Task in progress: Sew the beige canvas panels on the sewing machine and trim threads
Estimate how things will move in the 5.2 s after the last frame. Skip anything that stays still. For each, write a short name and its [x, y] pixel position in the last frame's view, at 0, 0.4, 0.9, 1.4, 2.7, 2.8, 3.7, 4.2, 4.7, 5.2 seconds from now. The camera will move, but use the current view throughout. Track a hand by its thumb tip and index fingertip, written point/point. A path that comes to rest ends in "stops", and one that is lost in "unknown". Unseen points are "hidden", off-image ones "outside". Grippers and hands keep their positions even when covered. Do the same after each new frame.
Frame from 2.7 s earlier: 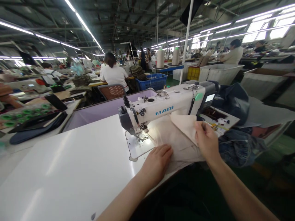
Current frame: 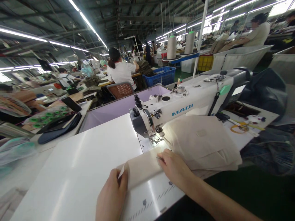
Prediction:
beige canvas panel: [143, 167] [140, 171] [143, 170] [147, 152] [147, 149] [147, 149] [144, 141] [144, 141] [132, 158] [136, 166]
metal thread snips: [161, 158] [160, 164] [161, 164] [161, 172] [156, 163] [157, 164] [155, 158] [155, 164] [158, 165] [160, 169]
left hand: [125, 171]/[122, 179] [120, 173]/[117, 183] [119, 174]/[121, 173] [145, 148]/[144, 140] [146, 139]/[146, 136] [146, 142]/[148, 141] [149, 150]/[154, 145] [149, 149]/[153, 143] [153, 158]/[155, 152] [156, 169]/[162, 159]
right hand: [161, 160]/[159, 163] [165, 163]/[160, 165] [165, 163]/[161, 164] [165, 168]/[159, 165] [159, 158]/[159, 158] [160, 159]/[159, 159] [160, 153]/[155, 152] [159, 159]/[155, 155] [162, 162]/[156, 155] [167, 165]/[160, 161]

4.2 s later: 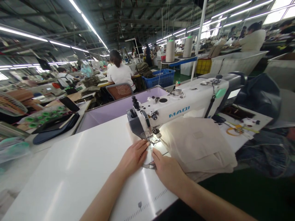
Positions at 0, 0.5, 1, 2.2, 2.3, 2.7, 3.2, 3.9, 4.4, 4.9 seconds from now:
beige canvas panel: [142, 142] [129, 159] [133, 168] [127, 151] [127, 150] [127, 149] [138, 166] stops
metal thread snips: [153, 166] [155, 167] [157, 171] [153, 165] [153, 164] [155, 164] [160, 160] [158, 155] stops
left hand: [146, 151]/[151, 145] [150, 160]/[153, 154] [153, 171]/[159, 160] [146, 149]/[151, 145] [147, 149]/[151, 145] [137, 147]/[146, 144] [124, 163]/[121, 167] stops
right hand: [156, 161]/[153, 156] [159, 164]/[154, 157] [164, 167]/[157, 163] [158, 160]/[154, 159] [158, 160]/[154, 160] [158, 161]/[154, 157] [164, 162]/[156, 157] [158, 159]/[154, 155] [156, 162]/[152, 150] [153, 159]/[150, 149]

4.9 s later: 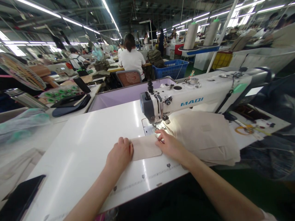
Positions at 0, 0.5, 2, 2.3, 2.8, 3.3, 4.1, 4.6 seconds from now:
beige canvas panel: [143, 147] [143, 148] [143, 149] [143, 148] [136, 151] [136, 144] [136, 142] [137, 141]
metal thread snips: [161, 140] [160, 144] [160, 144] [158, 146] [162, 161] [161, 150] [160, 150] [160, 148]
left hand: [131, 143]/[127, 146] [130, 144]/[127, 147] [130, 144]/[127, 147] [130, 144]/[127, 147] [139, 147]/[144, 144] [155, 141]/[158, 133] stops
right hand: [157, 142]/[155, 133] [157, 148]/[154, 136] [158, 152]/[155, 134] [158, 150]/[154, 135] [162, 158]/[160, 160] [164, 147]/[162, 150] stops

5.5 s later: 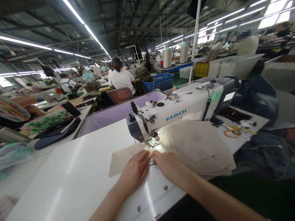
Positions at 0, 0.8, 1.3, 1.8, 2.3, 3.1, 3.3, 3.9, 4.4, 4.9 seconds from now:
beige canvas panel: [129, 158] [128, 153] [128, 152] [127, 153] [139, 185] [153, 186] [153, 184] [153, 181] [151, 173] [149, 168]
metal thread snips: [153, 163] [153, 173] [152, 173] [152, 173] [154, 172] [156, 175] [156, 175] [157, 175] [154, 170] [152, 163]
left hand: [148, 164]/[154, 155] [146, 156]/[148, 147] [145, 155]/[149, 147] [145, 154]/[148, 146] [142, 155]/[148, 152] [148, 158]/[152, 151] [149, 157]/[151, 151] [149, 164]/[152, 155] [148, 169]/[154, 158] [148, 164]/[152, 154]
right hand: [159, 160]/[155, 161] [157, 168]/[152, 160] [156, 168]/[151, 161] [156, 168]/[151, 161] [157, 168]/[153, 166] [160, 173]/[155, 169] [159, 172]/[155, 168] [162, 172]/[156, 168] [159, 167]/[155, 165] [157, 161]/[153, 159]

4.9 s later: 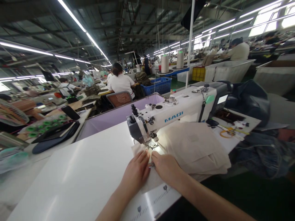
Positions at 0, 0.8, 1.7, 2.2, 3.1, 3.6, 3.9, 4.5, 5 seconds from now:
beige canvas panel: [148, 168] [135, 153] [122, 135] stops
beige canvas panel: hidden [194, 149] [194, 149] [188, 153] [138, 189] [135, 176] stops
metal thread snips: [152, 165] [188, 163] [173, 193] [196, 155] [168, 207] [163, 172] [155, 171] [153, 168] [152, 166]
left hand: [148, 165]/[152, 156] [137, 171]/[141, 162] [165, 183]/[170, 165] [158, 178]/[166, 165] outside/[129, 216] [118, 180]/[118, 185] [118, 181]/[117, 189] [117, 182]/[117, 191] [117, 182]/[116, 191]
right hand: [157, 162]/[153, 160] [188, 164]/[182, 160] [179, 188]/[171, 190] [191, 154]/[187, 157] [171, 214]/[163, 208] [157, 170]/[159, 164] [158, 176]/[152, 171] [155, 171]/[150, 169] [154, 169]/[150, 168]

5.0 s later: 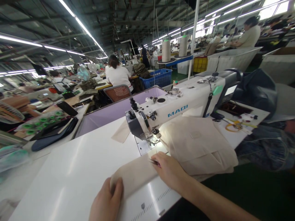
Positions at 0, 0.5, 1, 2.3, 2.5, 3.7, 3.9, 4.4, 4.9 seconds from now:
beige canvas panel: [136, 173] [137, 174] [136, 176] [145, 152] [145, 152] [142, 149] [142, 147] [141, 143] [140, 143]
metal thread snips: [154, 162] [157, 165] [158, 166] [154, 169] [155, 168] [155, 170] [154, 166] [151, 161] [153, 168]
left hand: [119, 179]/[118, 188] [117, 177]/[114, 188] [116, 178]/[113, 190] [145, 142]/[144, 142] [144, 142]/[144, 141] [151, 164]/[156, 158] [149, 163]/[155, 155] [146, 153]/[151, 147] [146, 152]/[151, 145]
right hand: [156, 165]/[152, 164] [158, 165]/[156, 166] [160, 167]/[157, 167] [158, 171]/[154, 164] [159, 170]/[154, 163] [159, 165]/[154, 161] [158, 162]/[153, 159] [157, 158]/[151, 154] [158, 164]/[152, 157]

